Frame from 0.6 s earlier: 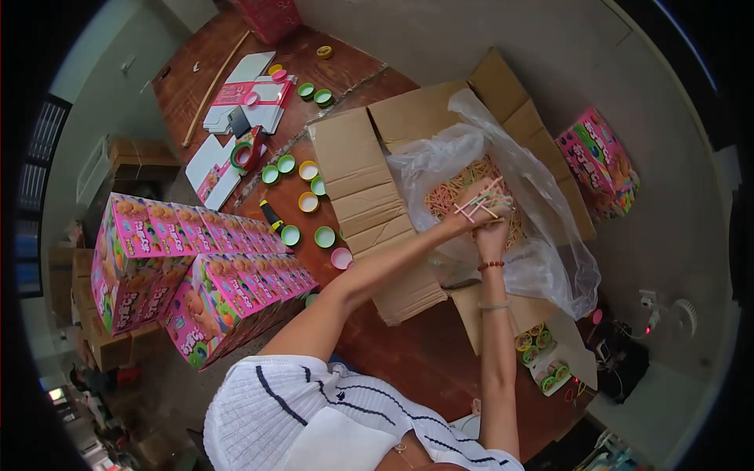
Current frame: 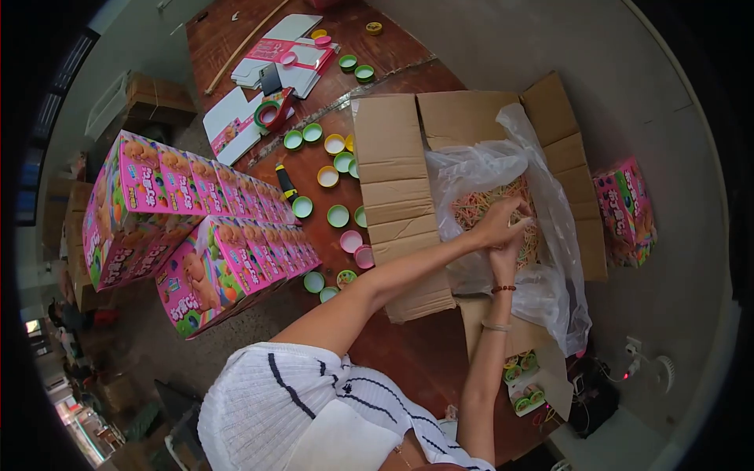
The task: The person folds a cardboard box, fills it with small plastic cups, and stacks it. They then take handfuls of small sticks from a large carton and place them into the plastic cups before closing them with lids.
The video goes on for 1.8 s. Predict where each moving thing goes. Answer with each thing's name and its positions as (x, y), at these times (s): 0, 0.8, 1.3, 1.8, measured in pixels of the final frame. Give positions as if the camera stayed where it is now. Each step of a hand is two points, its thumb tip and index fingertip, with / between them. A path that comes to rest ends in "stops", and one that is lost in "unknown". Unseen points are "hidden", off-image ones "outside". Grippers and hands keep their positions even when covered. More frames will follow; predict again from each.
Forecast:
handful of small colored sticks: (518, 220) (499, 231) (509, 238) (508, 246)
left hand: (528, 225)/(524, 213) (487, 232)/(500, 219) (500, 238)/(511, 225) (503, 225)/(510, 217)
right hand: (487, 230)/(498, 217) (482, 239)/(507, 227) (492, 243)/(518, 233) (496, 248)/(522, 241)

